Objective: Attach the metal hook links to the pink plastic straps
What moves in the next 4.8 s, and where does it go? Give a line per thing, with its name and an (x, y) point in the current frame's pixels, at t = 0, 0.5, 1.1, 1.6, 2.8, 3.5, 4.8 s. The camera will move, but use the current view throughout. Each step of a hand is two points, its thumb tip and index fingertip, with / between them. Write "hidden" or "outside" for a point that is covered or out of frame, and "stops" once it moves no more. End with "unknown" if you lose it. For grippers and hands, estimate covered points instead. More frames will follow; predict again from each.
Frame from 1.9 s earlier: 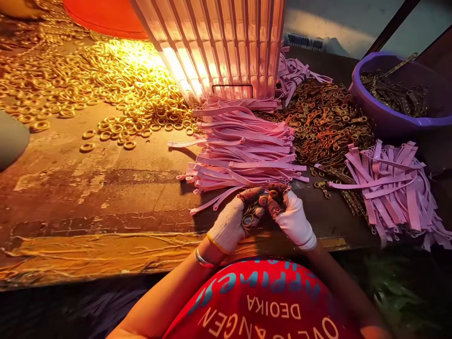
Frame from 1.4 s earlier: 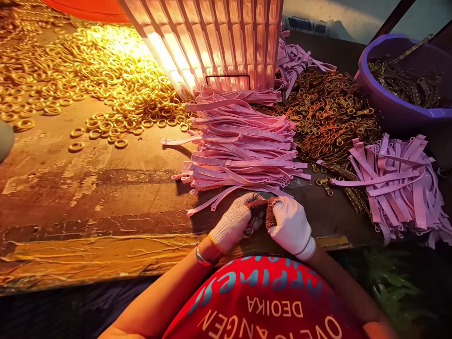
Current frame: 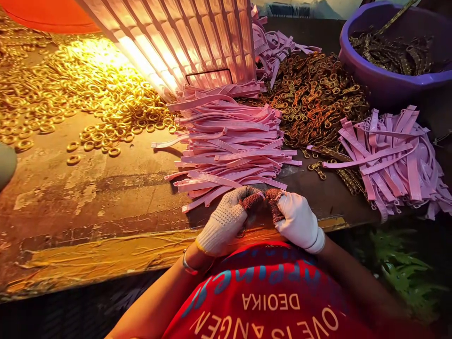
pink plastic strap: (215, 194) (215, 194) (226, 189) (239, 200) (204, 208) stops
handful of gold rings: hidden hidden hidden hidden (247, 194) (246, 185) (249, 195)
metal hook link: hidden (264, 192) (265, 193) (279, 198) (283, 208) hidden hidden
left hand: (262, 194)/(260, 204) (261, 208)/(269, 203) (260, 204)/(267, 199) (209, 210)/(222, 200) (253, 173)/(254, 174) (245, 169)/(244, 168) (258, 197)/(260, 187)
right hand: (278, 211)/(267, 200) (275, 201)/(269, 194) (275, 202)/(272, 206) (281, 203)/(281, 201) (309, 171)/(302, 162) (255, 187)/(258, 177) (260, 186)/(264, 177)

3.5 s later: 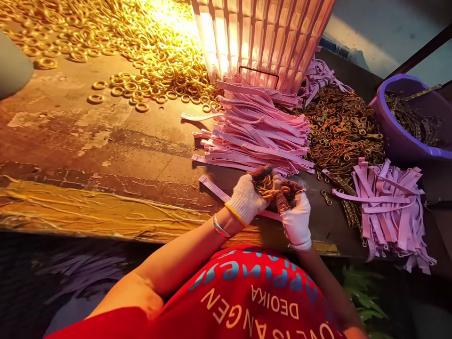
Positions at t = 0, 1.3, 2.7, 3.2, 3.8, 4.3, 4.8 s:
handful of gold rings: (264, 186) (271, 198) (263, 198) (264, 201) (265, 205) (258, 212) (256, 208)
metal hook link: (282, 190) (289, 191) hidden hidden (298, 196) (284, 197) (282, 193)
left hand: (267, 172)/(269, 171) (278, 202)/(283, 194) (277, 193)/(279, 188) unknown

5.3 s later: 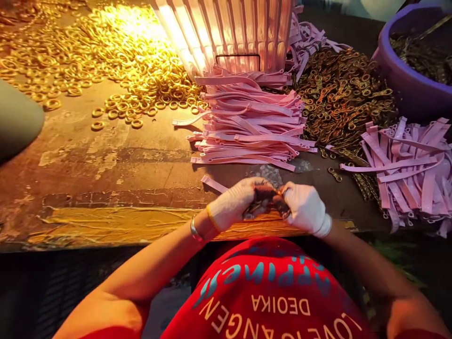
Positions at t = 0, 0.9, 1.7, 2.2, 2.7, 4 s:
handful of gold rings: (256, 207) (270, 198) hidden hidden hidden hidden
metal hook link: (278, 193) (289, 191) (305, 179) (284, 182) (280, 184) (276, 183)
left hand: (279, 189)/(271, 197) (289, 186)/(284, 188) (276, 179)/(280, 178) (280, 178)/(271, 183) (275, 178)/(270, 188) (273, 189)/(273, 195)
right hand: (277, 197)/(282, 195) (288, 196)/(292, 203) (301, 185)/(295, 177) (289, 192)/(281, 187) (285, 192)/(279, 187) (280, 196)/(279, 193)

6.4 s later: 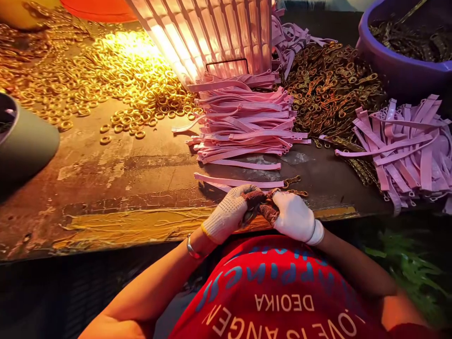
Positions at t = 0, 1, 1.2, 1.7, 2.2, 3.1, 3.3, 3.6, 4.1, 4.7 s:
pink plastic strap: (247, 165) (237, 173) (236, 174) (240, 174) (241, 175) (233, 178) stops
handful of gold rings: (249, 214) hidden hidden hidden hidden (266, 178) (264, 188) (267, 192) (266, 211) (263, 216)
metal hook link: (268, 196) (269, 190) (268, 189) (270, 185) (272, 191) (290, 184) stops
left hand: (265, 192)/(256, 205) (268, 185)/(260, 200) (268, 191)/(259, 202) (269, 190)/(268, 198) (266, 194)/(268, 201) (272, 164)/(277, 164) (277, 174)/(277, 169) (282, 178)/(284, 180) (284, 188)/(278, 199) (281, 194)/(278, 201)
right hand: (268, 208)/(270, 206) (277, 196)/(276, 196) (275, 189)/(276, 196) (276, 189)/(274, 187) (280, 197)/(279, 196) (318, 129)/(317, 126) (317, 145)/(310, 139) (313, 154)/(309, 148) (319, 163)/(313, 159) (291, 203)/(276, 188)

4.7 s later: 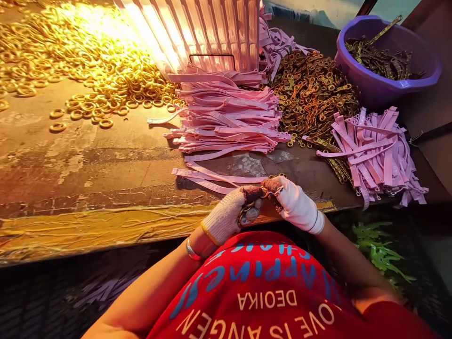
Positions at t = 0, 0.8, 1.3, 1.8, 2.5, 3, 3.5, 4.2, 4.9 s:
pink plastic strap: hidden hidden hidden hidden (241, 141) (260, 171) (209, 176) (203, 183) (203, 183)
handful of gold rings: (247, 211) (262, 190) (271, 178) hidden hidden hidden hidden (239, 175) (254, 182)
metal hook link: (268, 191) (275, 183) (290, 164) (289, 163) (288, 161) (265, 173) (266, 178) (276, 184) (276, 184)
left hand: (266, 189)/(263, 197) (275, 182)/(266, 192) (285, 162)/(277, 170) unknown
right hand: (275, 199)/(261, 184) (280, 197)/(272, 192) (279, 180)/(277, 180) (297, 154)/(292, 153) (284, 169)/(276, 164) (267, 178)/(268, 186) (271, 191)/(269, 186) (292, 162)/(286, 157) (274, 178)/(265, 170)

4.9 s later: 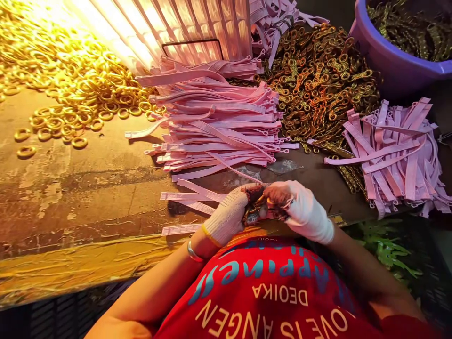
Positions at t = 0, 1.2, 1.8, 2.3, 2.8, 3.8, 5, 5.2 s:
pink plastic strap: hidden (205, 173) (205, 173) (205, 173) (225, 168) (227, 178) (190, 204) (190, 204)
handful of gold rings: (253, 209) (243, 200) hidden hidden hidden hidden (249, 205) hidden
metal hook link: (267, 200) (282, 192) (274, 201) (280, 195) (274, 193) (265, 196) (278, 195) hidden
left hand: (268, 191)/(273, 194) (251, 187)/(257, 189) (269, 210)/(261, 218) (272, 196)/(269, 201) (265, 187)/(260, 193) (256, 205)/(259, 209) (263, 194)/(258, 202) (267, 199)/(264, 205)
right hand: (277, 202)/(266, 192) (275, 196)/(280, 178) (280, 215)/(274, 208) (280, 205)/(275, 199) (274, 201)/(268, 193) unknown

